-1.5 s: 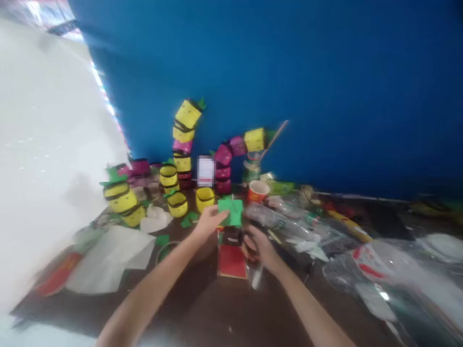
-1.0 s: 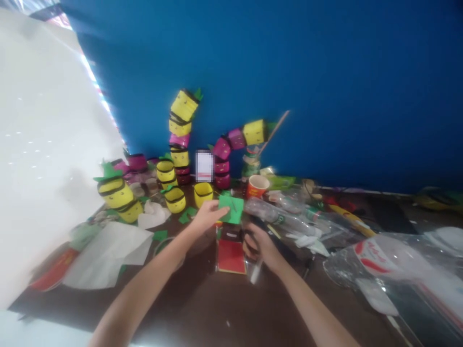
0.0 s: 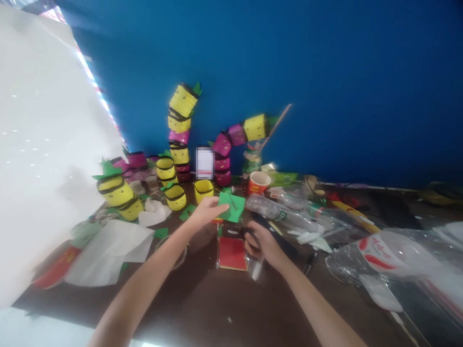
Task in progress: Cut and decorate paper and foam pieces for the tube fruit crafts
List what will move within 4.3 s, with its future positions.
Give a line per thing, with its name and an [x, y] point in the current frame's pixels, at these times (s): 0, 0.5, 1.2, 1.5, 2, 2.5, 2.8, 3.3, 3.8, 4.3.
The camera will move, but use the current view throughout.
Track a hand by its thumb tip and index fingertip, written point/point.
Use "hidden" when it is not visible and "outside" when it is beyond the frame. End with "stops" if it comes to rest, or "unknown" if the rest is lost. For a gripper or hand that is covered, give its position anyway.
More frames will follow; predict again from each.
left hand: [231, 206]/[228, 210] [231, 206]/[228, 209] [228, 205]/[228, 208] [226, 202]/[225, 206] [228, 206]/[225, 208] [227, 204]/[224, 205] [226, 200]/[221, 196] [224, 196]/[221, 199] [220, 193]/[221, 199] [220, 192]/[220, 201]

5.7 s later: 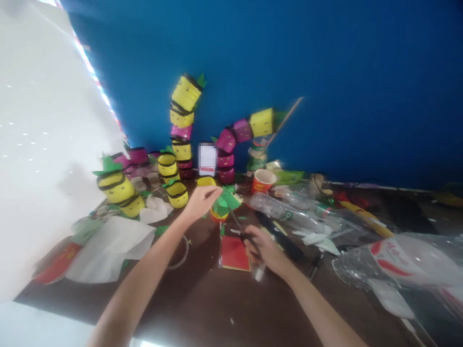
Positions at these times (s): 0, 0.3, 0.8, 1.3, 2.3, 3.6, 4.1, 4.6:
green paper leaf piece: [227, 201] [227, 201] [232, 208] [233, 211] [235, 210] [237, 209] stops
left hand: [222, 191]/[222, 199] [222, 190]/[223, 197] [228, 196]/[230, 200] [229, 197]/[230, 204] [232, 198]/[232, 195] [235, 206]/[226, 211] [235, 208]/[232, 213] [237, 208]/[234, 213]

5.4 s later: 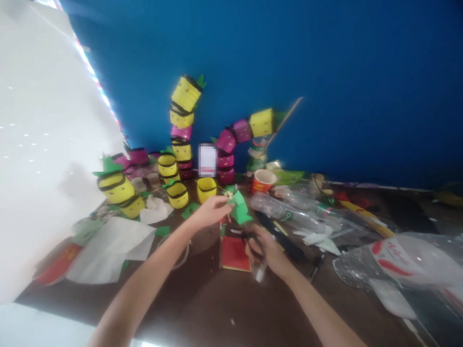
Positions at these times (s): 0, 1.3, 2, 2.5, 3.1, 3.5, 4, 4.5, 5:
green paper leaf piece: [239, 208] [239, 215] [242, 211] [239, 212] [241, 214] [246, 206] [254, 203] [246, 204] [240, 204]
black-handled scissors: [248, 235] [249, 236] [249, 237] [249, 237] [249, 237] [254, 234] [260, 231] [265, 228] [256, 232]
left hand: [234, 206]/[232, 213] [232, 205]/[223, 212] [232, 206]/[226, 216] [232, 205]/[222, 213] [235, 205]/[231, 213] [249, 211]/[241, 214] [257, 224]/[256, 212] [244, 210]/[238, 213] [234, 203]/[233, 199]
right hand: [248, 236]/[247, 239] [246, 239]/[245, 238] [248, 238]/[242, 236] [247, 238]/[243, 238] [246, 236]/[245, 235] [249, 230]/[248, 228] [254, 225]/[254, 227] [262, 223]/[262, 228] [257, 234]/[255, 237]

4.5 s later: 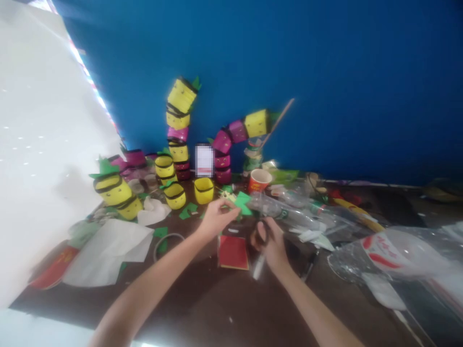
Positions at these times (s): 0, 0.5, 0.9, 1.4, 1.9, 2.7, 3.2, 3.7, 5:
black-handled scissors: [261, 227] [253, 231] [253, 231] [254, 231] [254, 231] [253, 230] [252, 230] stops
left hand: [240, 209]/[234, 212] [230, 202]/[230, 198] [232, 206]/[233, 202] [233, 208]/[235, 205] [234, 209]/[235, 206] [233, 206]/[232, 203] [230, 204]/[231, 201] [231, 203]/[231, 200] [229, 201]/[231, 197]
right hand: [258, 221]/[258, 226] [253, 232]/[252, 235] [254, 232]/[250, 234] [255, 230]/[251, 233] [256, 231]/[252, 234] [254, 231]/[252, 236] [252, 231]/[252, 236] [250, 231]/[253, 237] [247, 231]/[249, 237]

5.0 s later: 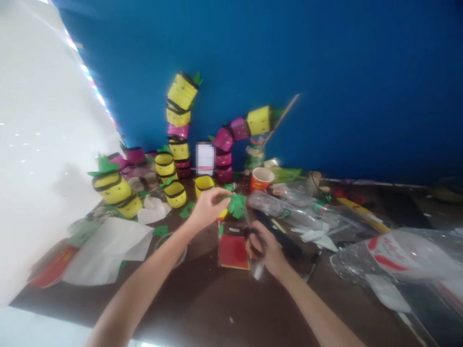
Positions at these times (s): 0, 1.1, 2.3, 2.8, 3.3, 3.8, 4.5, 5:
green paper leaf piece: [237, 204] [234, 204] [226, 191] [237, 232] [231, 240] [234, 246] stops
left hand: [230, 200]/[232, 196] [228, 198]/[231, 194] [221, 190]/[216, 188] [229, 232]/[229, 239] [218, 251]/[225, 245] [223, 265]/[231, 261] [218, 262]/[232, 259] [215, 256]/[224, 256]
right hand: [248, 231]/[251, 237] [245, 233]/[249, 237] [248, 228]/[251, 221] [259, 235]/[250, 232] [243, 239]/[242, 236] [242, 240]/[237, 241] [246, 240]/[241, 245] [300, 233]/[294, 225]

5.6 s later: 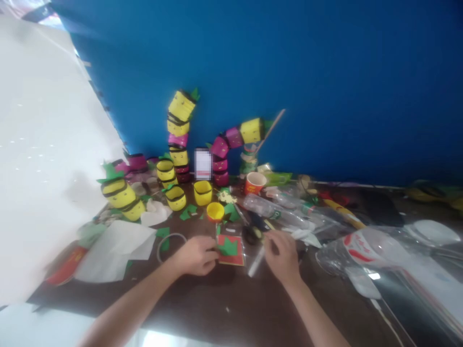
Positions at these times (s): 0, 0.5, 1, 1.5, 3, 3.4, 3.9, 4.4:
white paper sheet: [116, 251] [126, 239] [119, 242] [108, 248] stops
thin roll of tape: [173, 250] [173, 250] [173, 250] [173, 250] [173, 250] [173, 250] [175, 247] [214, 241]
left hand: [213, 255]/[215, 256] [134, 244]/[131, 233] unknown
right hand: [269, 238]/[264, 235] [279, 239]/[274, 237] [282, 240]/[277, 238] [299, 236]/[290, 229] [272, 239]/[287, 258] [274, 239]/[286, 256] [270, 242]/[281, 258] [249, 251]/[245, 244]

